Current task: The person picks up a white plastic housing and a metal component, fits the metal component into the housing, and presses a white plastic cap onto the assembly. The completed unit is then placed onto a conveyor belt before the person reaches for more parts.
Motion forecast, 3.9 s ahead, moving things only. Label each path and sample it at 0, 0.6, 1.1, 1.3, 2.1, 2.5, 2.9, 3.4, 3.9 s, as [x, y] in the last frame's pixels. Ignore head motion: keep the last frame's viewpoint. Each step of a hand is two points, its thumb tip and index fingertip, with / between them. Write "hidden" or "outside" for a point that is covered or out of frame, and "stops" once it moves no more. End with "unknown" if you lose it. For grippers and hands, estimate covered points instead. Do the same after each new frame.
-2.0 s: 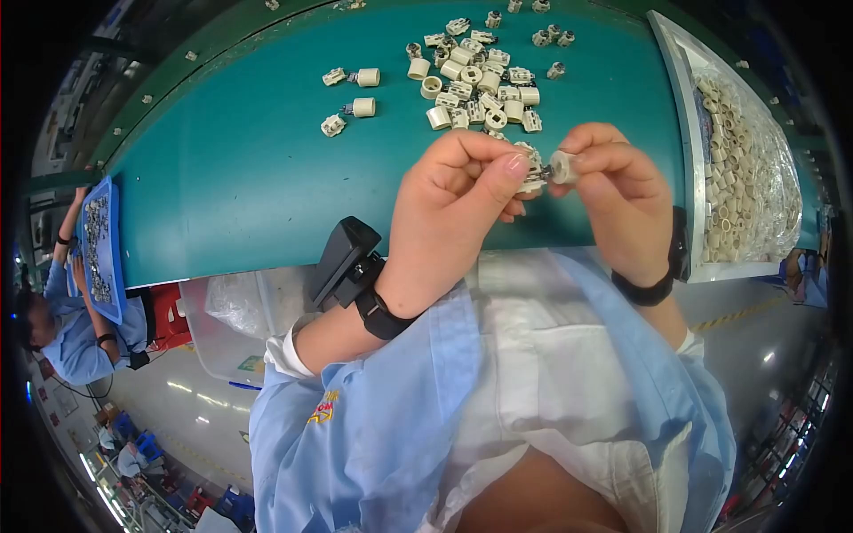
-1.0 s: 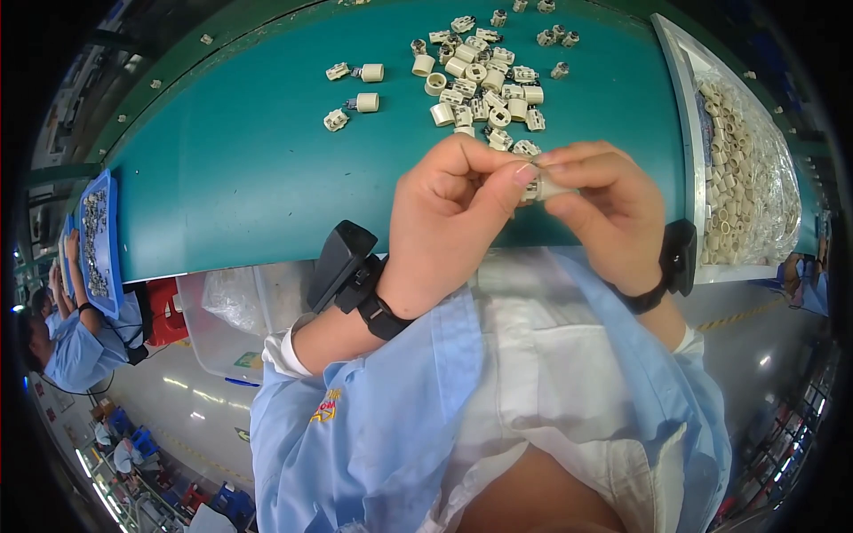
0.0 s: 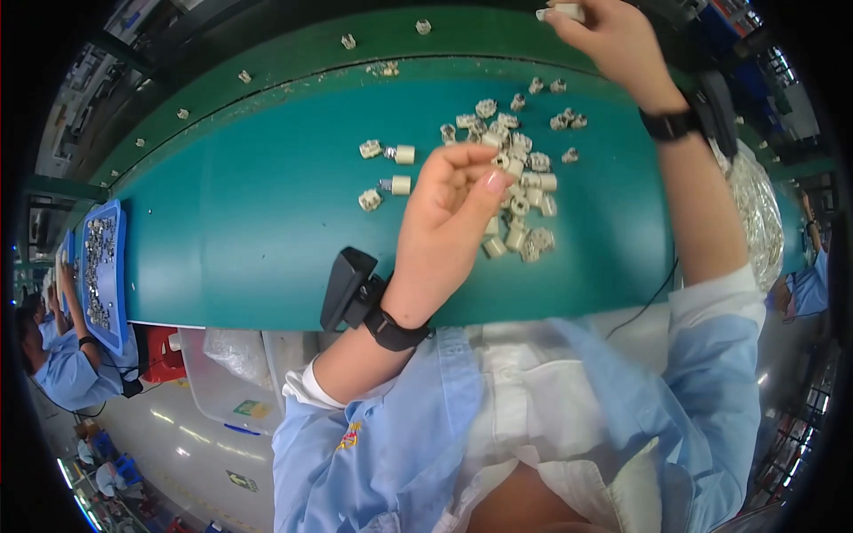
white plastic housing with metal insert: [545, 15] [536, 19] hidden hidden hidden [578, 36] [578, 36] hidden hidden
white cylindrical plastic cap: [568, 13] [539, 15] hidden hidden hidden [583, 30] [583, 30] hidden hidden
white plastic housing with metal insert: [422, 27] [422, 27] [434, 22] [417, 71] [430, 82] [436, 87] stops
white plastic housing with metal insert: [349, 41] [349, 41] [349, 41] [349, 41] [389, 64] [548, 228] [535, 241] [548, 249] [575, 253]
white cylindrical plastic cap: hidden hidden hidden hidden hidden hidden hidden [695, 208] [638, 251]
left hand: [498, 172]/[499, 149] [484, 198]/[484, 183] [475, 187]/[475, 175] [486, 196]/[488, 184] [429, 152]/[426, 136] [533, 226]/[541, 208] [512, 242]/[522, 228] [523, 246]/[529, 233] [547, 250]/[548, 233]
right hand: [551, 26]/[553, 9] [531, 21]/[536, 6] [433, 36]/[435, 24] [435, 82]/[427, 71] [418, 71]/[414, 66] [572, 238]/[560, 201] [703, 224]/[707, 208] [694, 212]/[694, 199] [645, 267]/[633, 229]

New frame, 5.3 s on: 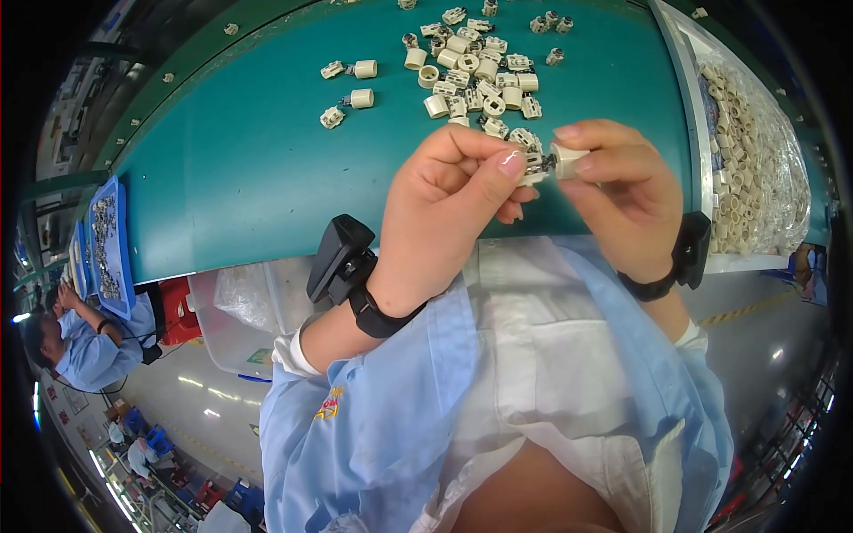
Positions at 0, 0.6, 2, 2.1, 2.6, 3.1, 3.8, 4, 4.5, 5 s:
white plastic housing with metal insert: [533, 168] [532, 178] outside outside outside stops
white cylindrical plastic cap: [569, 161] [553, 178] outside outside hidden hidden outside stops
white plastic housing with metal insert: [247, 11] [247, 11] [247, 11] [247, 11] [247, 11] outside [476, 69] [493, 87] [497, 120] [549, 152]
left hand: [504, 152]/[511, 150] [509, 161]/[508, 169] [438, 29]/[441, 22] [439, 36]/[442, 28] unknown
right hand: [572, 185]/[581, 169] [565, 199]/[562, 171] outside outside outside outside [699, 85]/[696, 63] [709, 153]/[713, 146] [737, 149]/[741, 139] [653, 147]/[633, 94]

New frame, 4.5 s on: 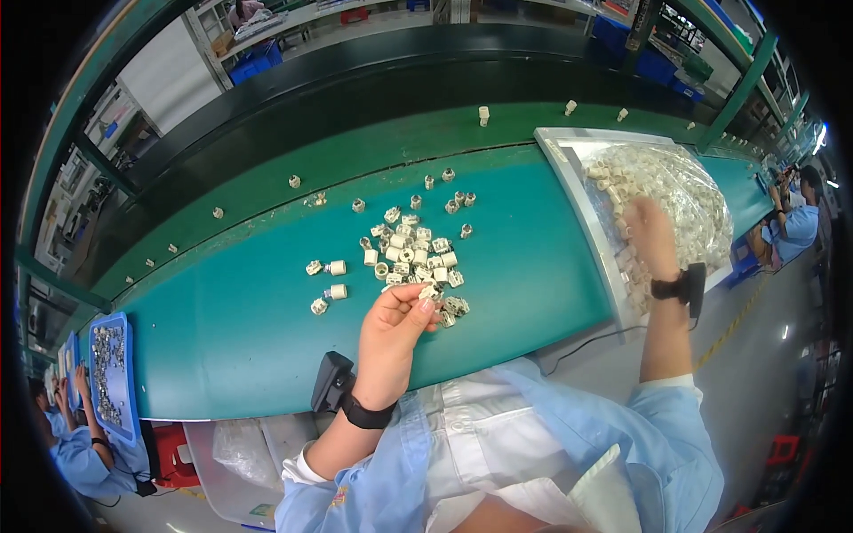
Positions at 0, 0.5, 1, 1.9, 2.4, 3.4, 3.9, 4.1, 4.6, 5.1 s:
white plastic housing with metal insert: [429, 294] [447, 318] [426, 328] [433, 337] [432, 341] [434, 344] [432, 346] [433, 344] [441, 342] [429, 326]
white cylindrical plastic cap: hidden [515, 273] [487, 297] [470, 317] [472, 324] [463, 329] [469, 328] [465, 329] [463, 331] [450, 315]
left hand: [424, 301]/[426, 289] [454, 322]/[452, 299] [453, 326]/[449, 303] [437, 329]/[445, 315] [439, 338]/[437, 321] [438, 354]/[426, 336] [438, 355]/[426, 335] [435, 349]/[426, 333] [430, 342]/[431, 338] [416, 325]/[425, 323]
right hand: [632, 215]/[633, 204] [525, 278]/[505, 248] [492, 287]/[483, 281] [466, 300]/[471, 300] [473, 313]/[471, 305] [463, 318]/[463, 311] [472, 328]/[470, 310] [466, 329]/[465, 312] [458, 325]/[462, 318] [442, 329]/[438, 317]

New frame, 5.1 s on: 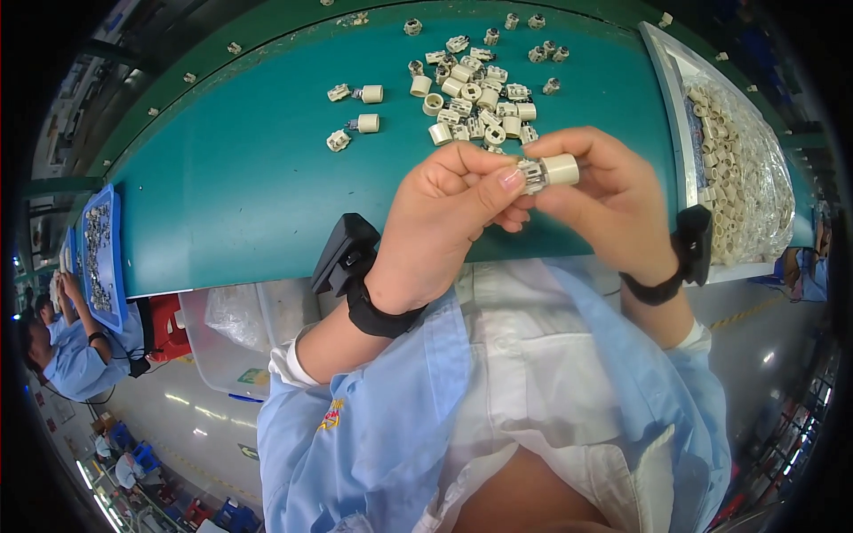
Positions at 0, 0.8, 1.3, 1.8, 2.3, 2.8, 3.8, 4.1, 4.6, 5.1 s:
white plastic housing with metal insert: [530, 175] outside [671, 32] stops
white cylindrical plastic cap: [560, 169] outside [675, 27] stops
white plastic housing with metal insert: hidden outside outside outside [526, 162] [528, 152] [542, 164] [550, 177] [547, 179] [541, 189]
white cylindrical plastic cap: hidden hidden hidden hidden hidden [703, 163] [633, 173] [589, 172] [572, 176] [562, 187]
left hand: [507, 170]/[515, 172] [449, 97]/[450, 85] [456, 108]/[458, 99] [459, 92]/[460, 81] [513, 147]/[523, 132] [516, 154]/[534, 140] [518, 149]/[537, 141] [531, 169]/[543, 156] [523, 168]/[534, 162] [523, 174]/[524, 174]
right hand: [546, 184]/[541, 167] outside outside [503, 8]/outside [681, 131]/[683, 103] [704, 173]/[709, 159] [648, 170]/[622, 153] [603, 167]/[578, 149] [579, 195]/[579, 168] [567, 204]/[568, 179]

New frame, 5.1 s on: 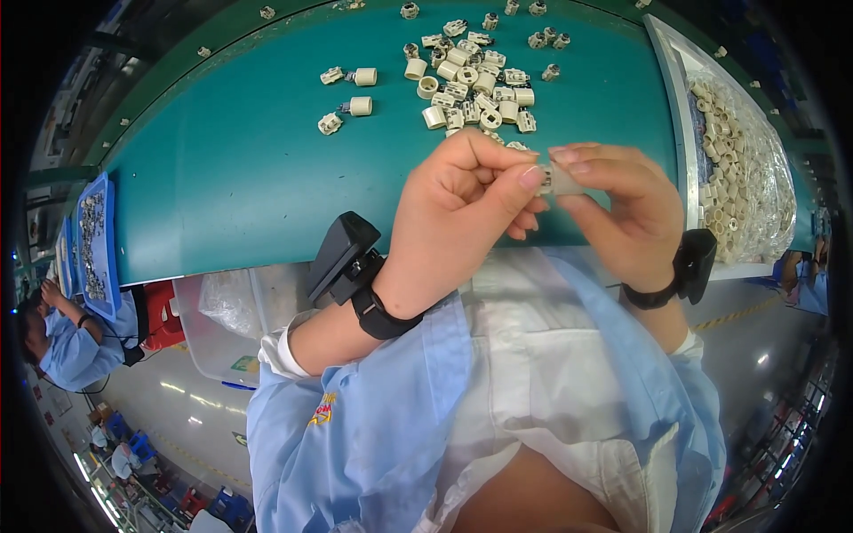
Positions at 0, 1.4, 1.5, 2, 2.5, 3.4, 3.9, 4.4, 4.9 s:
white plastic housing with metal insert: [542, 180] outside outside outside [678, 1] stops
white cylindrical plastic cap: [565, 179] outside outside outside outside stops
white plastic housing with metal insert: outside outside outside outside [510, 107] [534, 159] [554, 171] [542, 161] [543, 166]
white cylindrical plastic cap: hidden hidden hidden hidden hidden [715, 134] [617, 161] [591, 162] [582, 154]
left hand: [524, 163]/[525, 163] [450, 105]/[445, 90] [452, 112]/[449, 98] [457, 115]/[456, 102] [511, 116]/[513, 91] [525, 161]/[536, 147] [530, 163]/[541, 156] [519, 155]/[529, 142] [529, 177]/[524, 150]
right hand: [570, 197]/[573, 170] outside outside outside [533, 119]/[520, 91] [714, 145]/[712, 131] [642, 164]/[604, 138] [615, 156]/[592, 127] [598, 143]/[578, 127]

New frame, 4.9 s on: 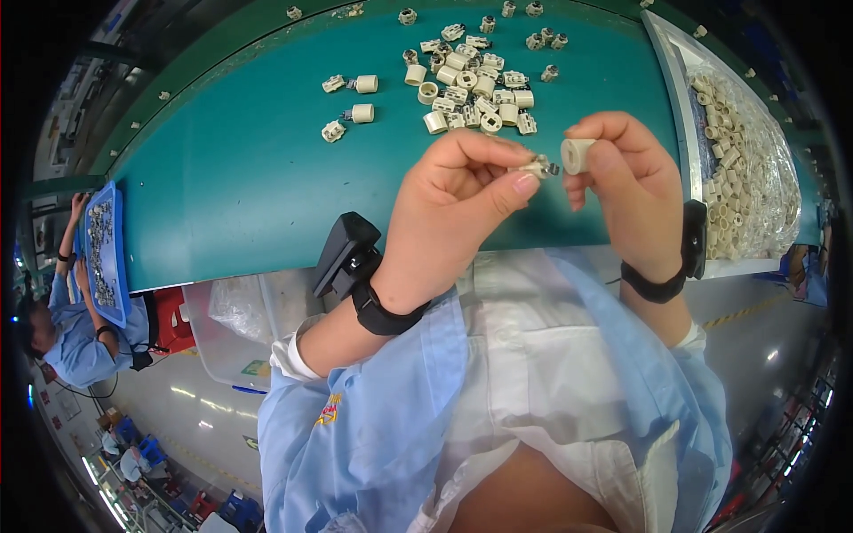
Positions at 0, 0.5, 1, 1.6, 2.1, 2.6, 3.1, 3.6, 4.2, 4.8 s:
white plastic housing with metal insert: [537, 169] [535, 179] [535, 186] [529, 176] outside outside outside stops
white cylindrical plastic cap: [577, 156] [576, 179] [560, 182] [554, 175] outside outside stops
white plastic housing with metal insert: outside outside outside outside outside outside outside [547, 7] [558, 20] hidden
white plastic housing with metal insert: outside outside outside outside outside outside outside outside outside [477, 9]
white plastic housing with metal insert: [293, 12] [293, 12] [293, 12] [293, 12] [293, 12] [293, 12] [293, 12] [293, 12] [293, 12] outside
left hand: [525, 181]/[520, 154] [523, 198]/[513, 174] [515, 200]/[514, 191] [519, 200]/[515, 186] [470, 105]/[452, 80] [465, 118]/[462, 107] [463, 114]/[457, 103] stops
right hand: [593, 144]/[574, 129] [587, 171]/[575, 154] [570, 186]/[558, 160] [524, 202]/[519, 153] outside outside outside [559, 22]/[555, 9] outside outside

